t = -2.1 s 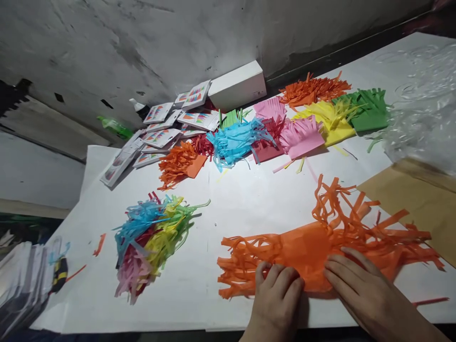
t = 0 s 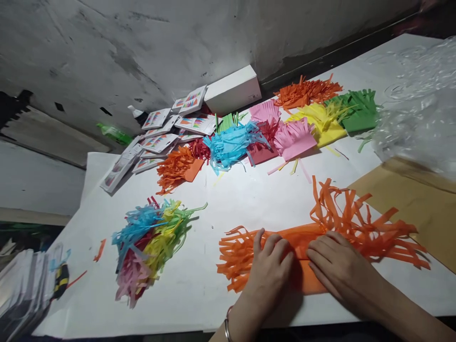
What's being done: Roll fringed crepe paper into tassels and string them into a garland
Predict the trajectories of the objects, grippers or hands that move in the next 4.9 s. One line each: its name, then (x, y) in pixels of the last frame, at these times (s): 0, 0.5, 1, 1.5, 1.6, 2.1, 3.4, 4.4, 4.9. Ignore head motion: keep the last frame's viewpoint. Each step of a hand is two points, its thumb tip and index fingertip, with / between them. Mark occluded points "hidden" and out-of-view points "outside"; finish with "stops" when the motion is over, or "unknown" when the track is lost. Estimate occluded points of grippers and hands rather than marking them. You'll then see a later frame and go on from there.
orange fringed crepe paper sheet: (301, 245) (304, 254) (295, 253) (296, 259) (294, 258) (304, 261) (310, 267) (314, 263) (387, 297)
orange fringed crepe paper sheet: (311, 281) (311, 281) (311, 281) (311, 281) (311, 281) (311, 281) (311, 281) (311, 281) (315, 247)
left hand: (287, 257)/(294, 258) (294, 272)/(296, 265) (274, 255)/(278, 261) (286, 262)/(290, 262) (285, 261)/(292, 266) (284, 264)/(286, 271) (294, 264)/(296, 270) (314, 285)/(318, 279) (299, 265)/(309, 258)
right hand: (315, 258)/(305, 258) (331, 266)/(312, 260) (312, 237)/(317, 248) (307, 257)/(302, 264) (307, 261)/(301, 265) (328, 263)/(324, 265) (340, 268)/(325, 269) (324, 256)/(310, 258) unknown

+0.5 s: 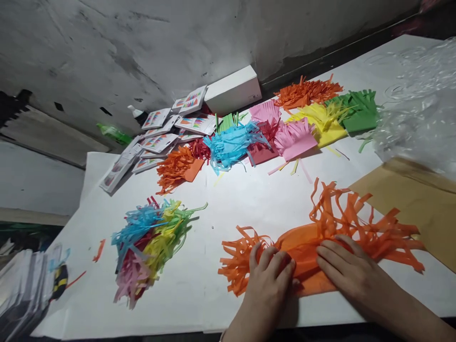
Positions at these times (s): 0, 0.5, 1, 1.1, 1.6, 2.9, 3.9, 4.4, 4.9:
orange fringed crepe paper sheet: (305, 255) (296, 253) (297, 259) (294, 258) (305, 261) (311, 268) (315, 263) (389, 297) outside
orange fringed crepe paper sheet: (313, 282) (313, 282) (313, 282) (313, 282) (313, 282) (313, 282) (313, 282) (316, 247) (308, 248)
left hand: (294, 272)/(297, 265) (275, 255)/(279, 261) (287, 262)/(291, 262) (286, 261)/(293, 266) (285, 264)/(287, 271) (294, 264)/(297, 270) (315, 285)/(319, 279) (300, 265)/(310, 258) unknown
right hand: (332, 266)/(312, 260) (313, 237)/(318, 248) (308, 257)/(303, 264) (308, 261)/(301, 265) (329, 263)/(325, 265) (341, 268)/(326, 269) (325, 257)/(311, 258) unknown

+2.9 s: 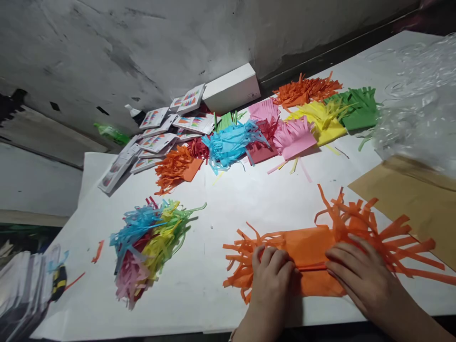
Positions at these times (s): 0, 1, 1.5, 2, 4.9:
orange fringed crepe paper sheet: (311, 267) (310, 260) (360, 281) outside (332, 298)
orange fringed crepe paper sheet: (312, 281) (312, 281) (312, 245) (292, 236) (292, 236)
left hand: (294, 263)/(297, 270) (315, 284)/(319, 279) (300, 264)/(309, 258) unknown
right hand: (341, 268)/(326, 268) (325, 256)/(311, 257) unknown

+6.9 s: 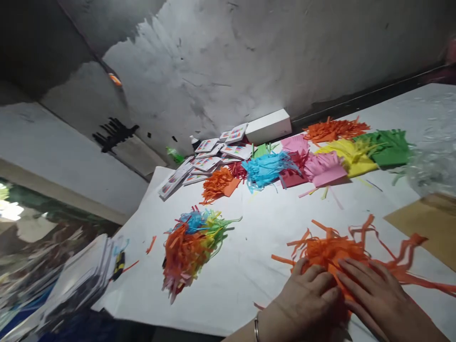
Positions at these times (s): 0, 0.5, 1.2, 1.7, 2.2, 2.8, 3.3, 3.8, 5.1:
orange fringed crepe paper sheet: (335, 266) (333, 263) (329, 269) (336, 281) (338, 282) (343, 292) (346, 292) (343, 291) (342, 311)
left hand: (347, 322)/(341, 294) (340, 292)/(335, 273) (321, 266)/(321, 250) (342, 311)/(346, 288) (336, 309)/(339, 289) (325, 300)/(330, 305) (314, 283)/(318, 292) (336, 295)/(339, 292) (331, 293)/(339, 305)
right hand: (351, 296)/(335, 275) (351, 295)/(343, 275) (359, 307)/(349, 287) (395, 319)/(375, 305) (387, 321)/(357, 298) (380, 305)/(363, 295) (379, 275)/(360, 259) (368, 306)/(349, 296) (372, 303)/(362, 313)

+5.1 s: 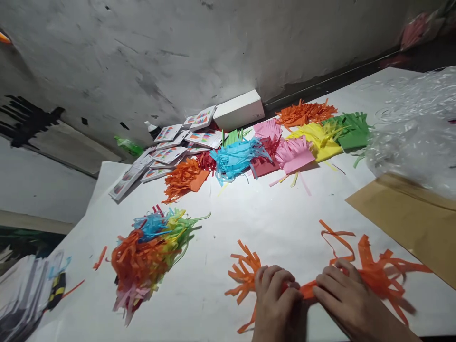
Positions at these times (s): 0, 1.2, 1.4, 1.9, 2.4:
orange fringed crepe paper sheet: (308, 291) (305, 292) (312, 289) (312, 288) (328, 306)
left hand: (294, 287)/(301, 298) (296, 288)/(303, 298) (296, 290)/(302, 301) (298, 289)/(304, 294) (324, 306)/(329, 309)
right hand: (331, 291)/(321, 300) (323, 290)/(313, 297) (341, 281)/(325, 283) (334, 278)/(323, 288) (353, 312)/(327, 302)

